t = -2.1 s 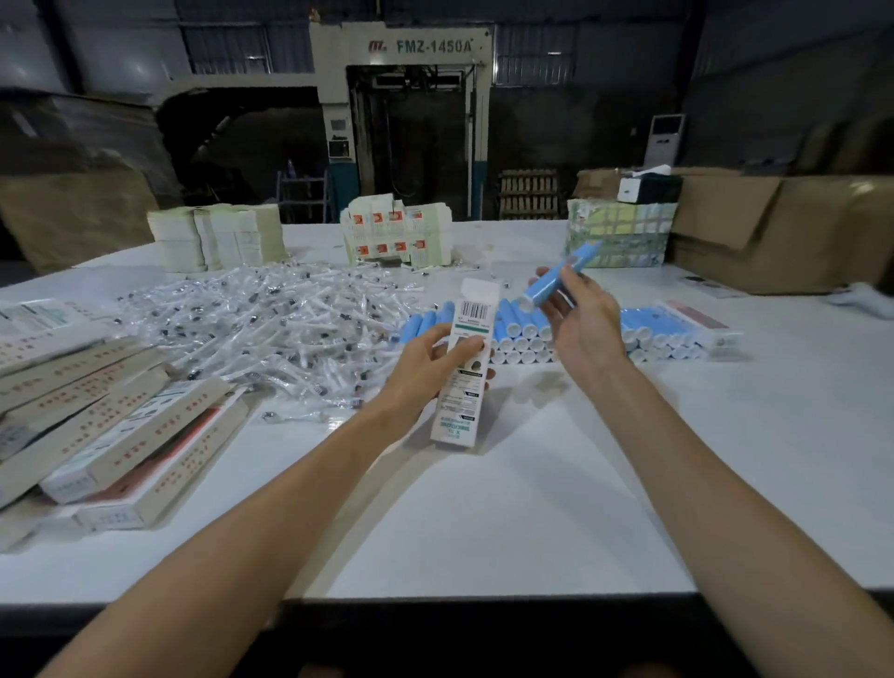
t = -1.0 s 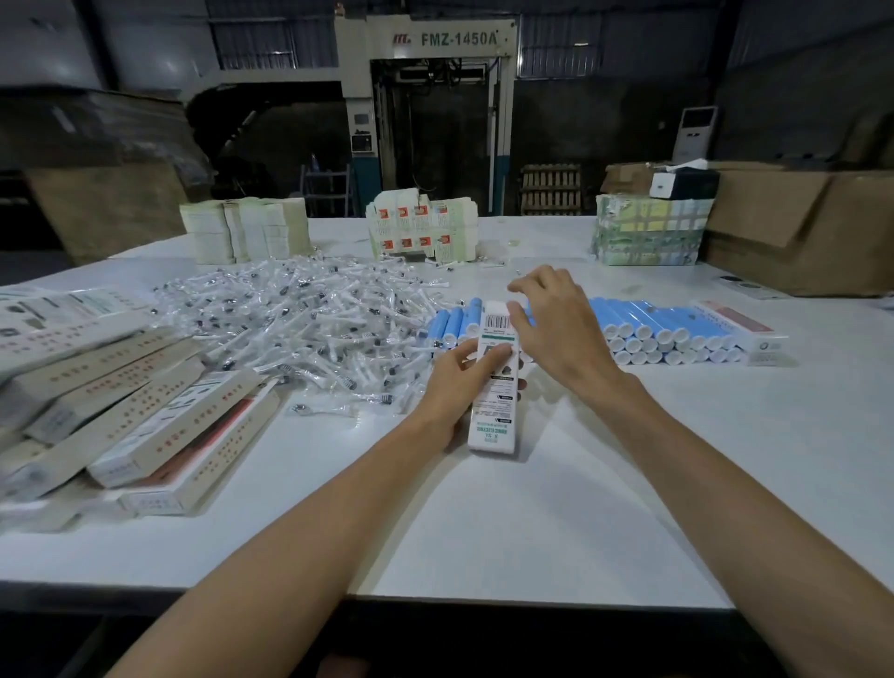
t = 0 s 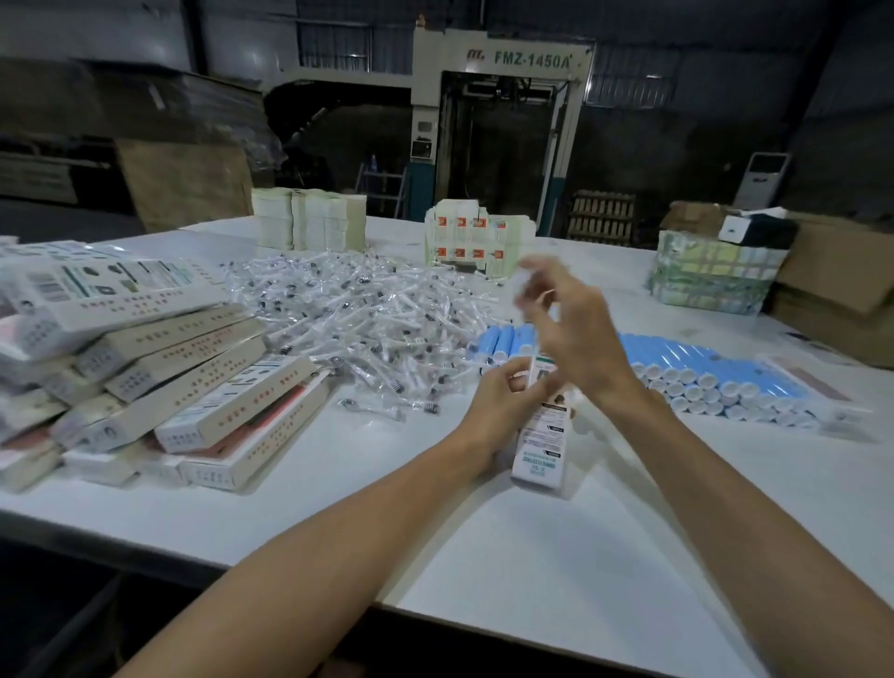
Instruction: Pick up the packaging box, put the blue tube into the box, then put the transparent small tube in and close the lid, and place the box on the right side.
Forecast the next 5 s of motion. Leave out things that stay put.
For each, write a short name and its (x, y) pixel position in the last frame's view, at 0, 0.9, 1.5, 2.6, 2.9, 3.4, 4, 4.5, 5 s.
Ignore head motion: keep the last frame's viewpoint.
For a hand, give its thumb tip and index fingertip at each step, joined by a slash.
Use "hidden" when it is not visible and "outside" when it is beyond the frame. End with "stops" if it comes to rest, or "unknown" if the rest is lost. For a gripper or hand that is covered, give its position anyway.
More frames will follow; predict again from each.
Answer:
white printed packaging box: (546, 424) (562, 405) (562, 395) (572, 434) (572, 429) (575, 427) (574, 424) (571, 412) (599, 375)
left hand: (566, 376)/(558, 377) (575, 367)/(562, 350) (570, 364)/(527, 298) (586, 387)/(578, 337) (581, 383)/(568, 343) (586, 385)/(565, 336) (580, 380)/(570, 328) (570, 371)/(547, 331) (549, 353)/(527, 316)
right hand: (522, 298)/(520, 265) (574, 314)/(579, 313) (571, 351)/(577, 319) (604, 344)/(600, 340) (602, 336)/(593, 341) (594, 332)/(578, 337) (590, 337)/(572, 339) (580, 340)/(563, 332) (599, 361)/(585, 356)

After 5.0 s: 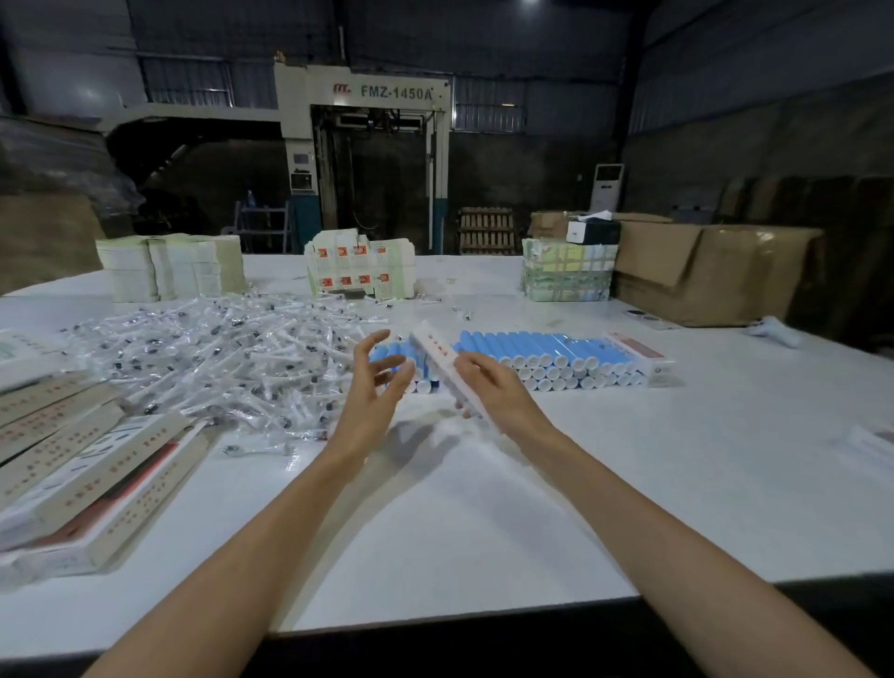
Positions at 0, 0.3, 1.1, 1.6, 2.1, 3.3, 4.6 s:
white printed packaging box: (451, 372) (608, 380) outside outside hidden hidden hidden
white printed packaging box: (87, 478) (87, 478) (87, 478) (87, 478) (87, 478) (123, 418) (350, 379)
left hand: (414, 361)/(392, 332) (437, 415)/(452, 393) (433, 421)/(453, 417) (435, 423)/(454, 420) (402, 411)/(404, 415) (159, 445)/(115, 401) (347, 353)/(344, 352)
right hand: (459, 361)/(449, 359) (608, 385)/(611, 371) (879, 461)/outside (714, 393)/(714, 389) (435, 393)/(447, 413) (442, 403)/(453, 422) (394, 340)/(408, 333)

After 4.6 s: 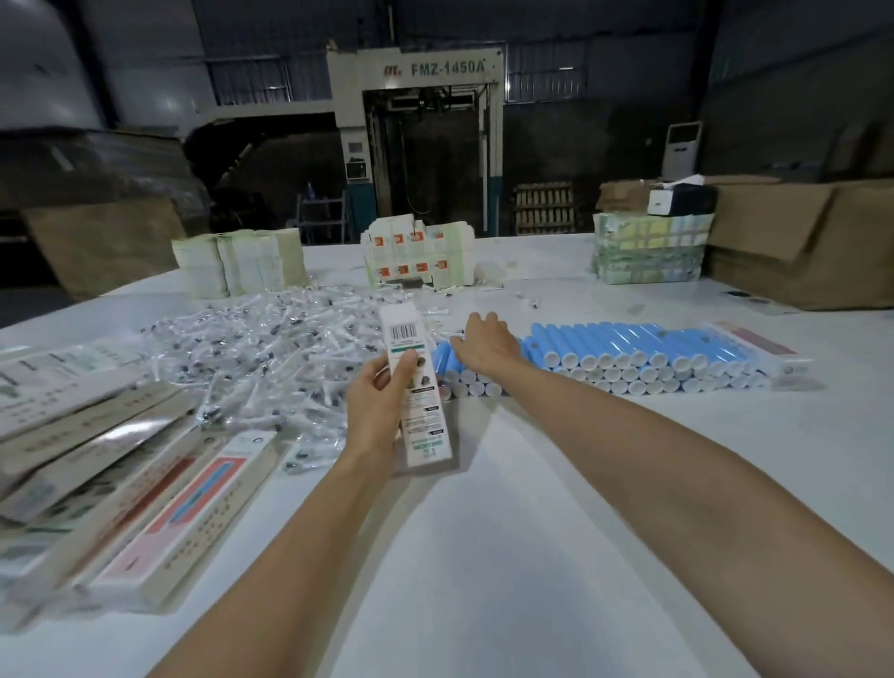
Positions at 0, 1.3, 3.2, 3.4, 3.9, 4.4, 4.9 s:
white printed packaging box: (416, 387) (502, 427) (409, 382) (415, 384) (469, 415) (471, 423) (483, 418)
left hand: (413, 357)/(408, 355) (515, 382)/(502, 359) (417, 343)/(381, 306) (425, 346)/(386, 304) (487, 363)/(440, 307) (488, 367)/(444, 314) (493, 372)/(456, 313)
right hand: (462, 337)/(477, 329) (522, 299)/(526, 258) (455, 428)/(444, 412) (449, 410)/(436, 404) (501, 254)/(513, 219) (461, 324)/(461, 325) (501, 363)/(501, 323)

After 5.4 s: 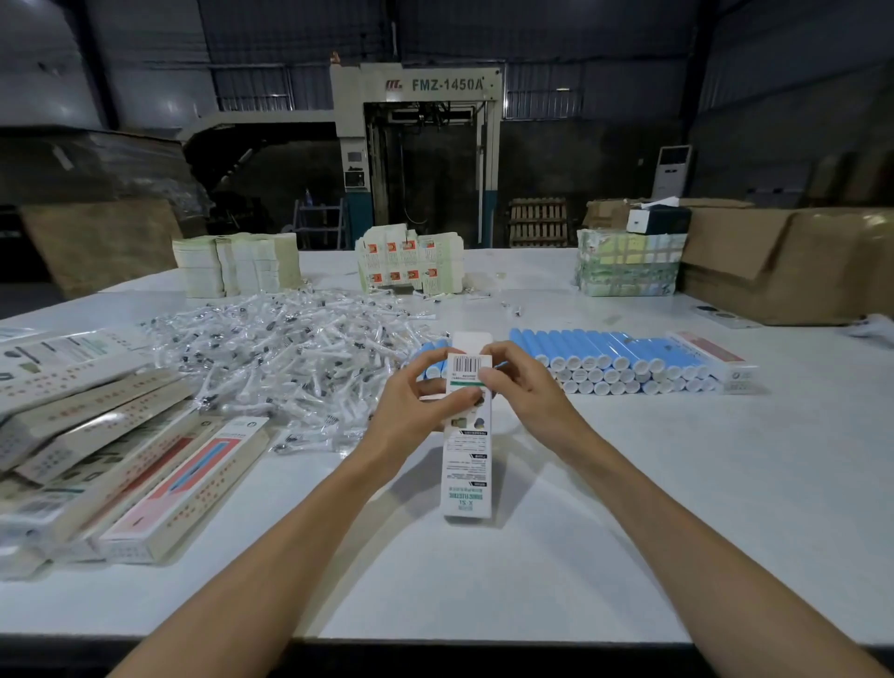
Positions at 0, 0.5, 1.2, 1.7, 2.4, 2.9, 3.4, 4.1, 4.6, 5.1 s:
white printed packaging box: (468, 433) (469, 444) (473, 440) (474, 439) (474, 404) (757, 415) outside hidden hidden hidden
white printed packaging box: (189, 485) (189, 485) (189, 485) (189, 485) (189, 485) (189, 485) (189, 485) (189, 485) (196, 477) (195, 444)
left hand: (476, 389)/(464, 352) (483, 394)/(472, 353) (490, 400)/(468, 340) (489, 391)/(468, 345) (465, 367)/(440, 339) (495, 430)/(509, 396) (481, 430)/(500, 421) (454, 416)/(459, 412) (246, 447)/(197, 428) (224, 432)/(198, 457)
right hand: (483, 366)/(478, 365) (501, 355)/(492, 354) (494, 346)/(486, 350) (488, 356)/(477, 354) (480, 365)/(449, 377) (736, 416)/(749, 403) outside (484, 378)/(485, 393) (465, 398)/(458, 409) (465, 398)/(454, 411)

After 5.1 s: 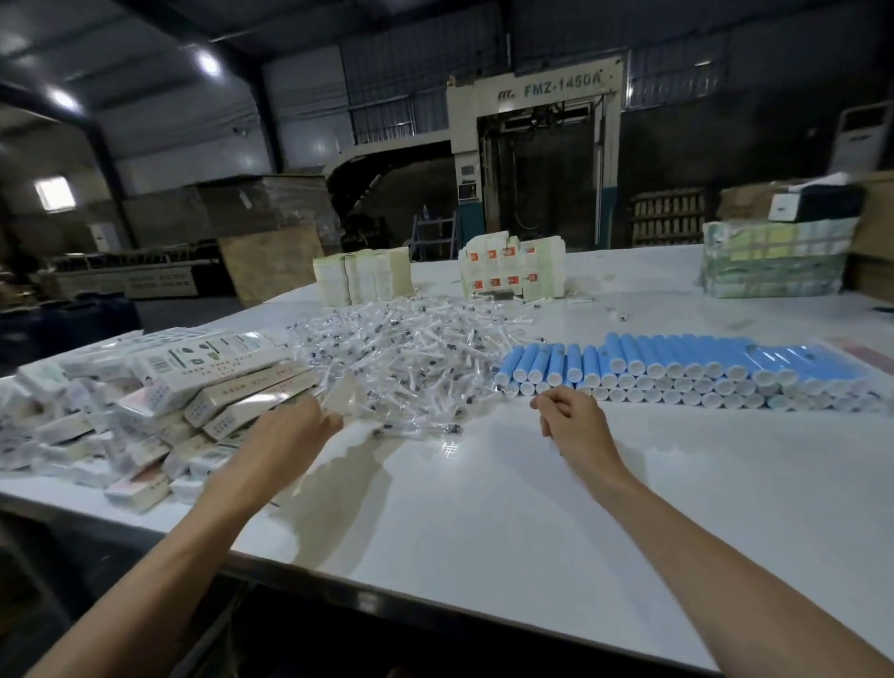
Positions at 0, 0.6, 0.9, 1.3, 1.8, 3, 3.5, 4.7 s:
white printed packaging box: (310, 419) (465, 365) (486, 383) (473, 377) (476, 379) (475, 398) (355, 350) (517, 407)
blue tube: hidden hidden hidden hidden (584, 330) (520, 311) hidden hidden
left hand: (333, 413)/(314, 431) (465, 338)/(473, 340) (489, 358)/(505, 366) (481, 350)/(498, 359) (492, 358)/(501, 356) (500, 364)/(508, 364) (359, 324)/(368, 329) (535, 381)/(527, 361)
right hand: (544, 399)/(532, 411) (550, 400)/(541, 410) (606, 335)/(610, 339) (610, 351)/(611, 341) (598, 343)/(607, 337) (501, 322)/(521, 329) (405, 411)/(402, 404) (534, 304)/(529, 283)

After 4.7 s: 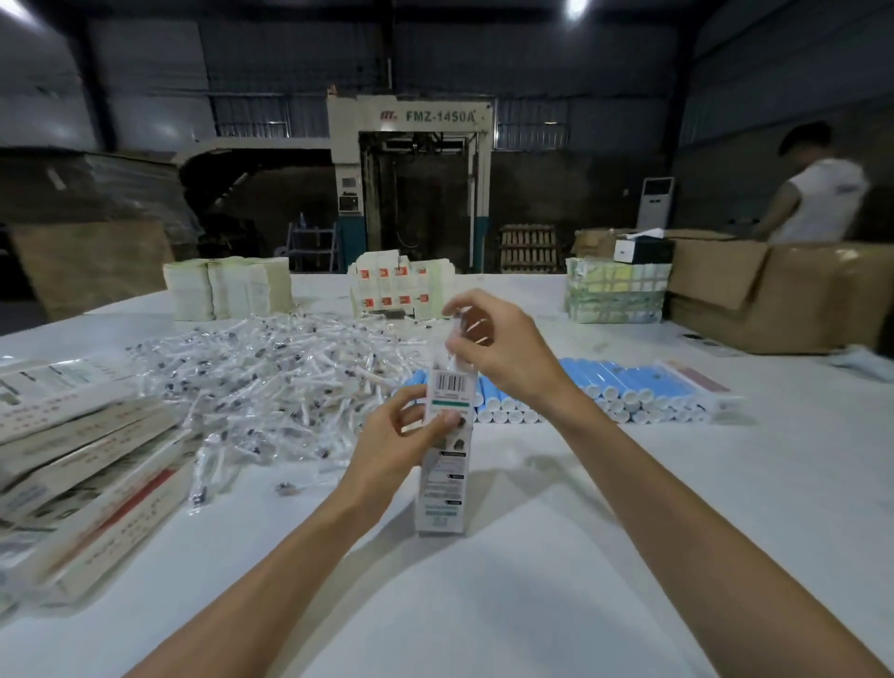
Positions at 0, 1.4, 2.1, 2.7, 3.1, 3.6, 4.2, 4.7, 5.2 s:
white printed packaging box: (447, 447) (446, 449) (460, 472) (459, 473) (459, 472) (459, 476) (505, 444) (893, 500) outside
left hand: (455, 414)/(442, 392) (454, 409)/(423, 355) (468, 427)/(454, 382) (471, 435)/(434, 375) (470, 430)/(440, 375) (469, 431)/(444, 391) (450, 422)/(435, 386) (452, 466)/(469, 439) (445, 468)/(467, 451)
right hand: (454, 334)/(449, 313) (455, 401)/(457, 368) (478, 372)/(471, 364) (465, 370)/(461, 382) (459, 372)/(457, 388) (469, 398)/(460, 393) (515, 420)/(498, 419) (863, 489)/(877, 463) outside

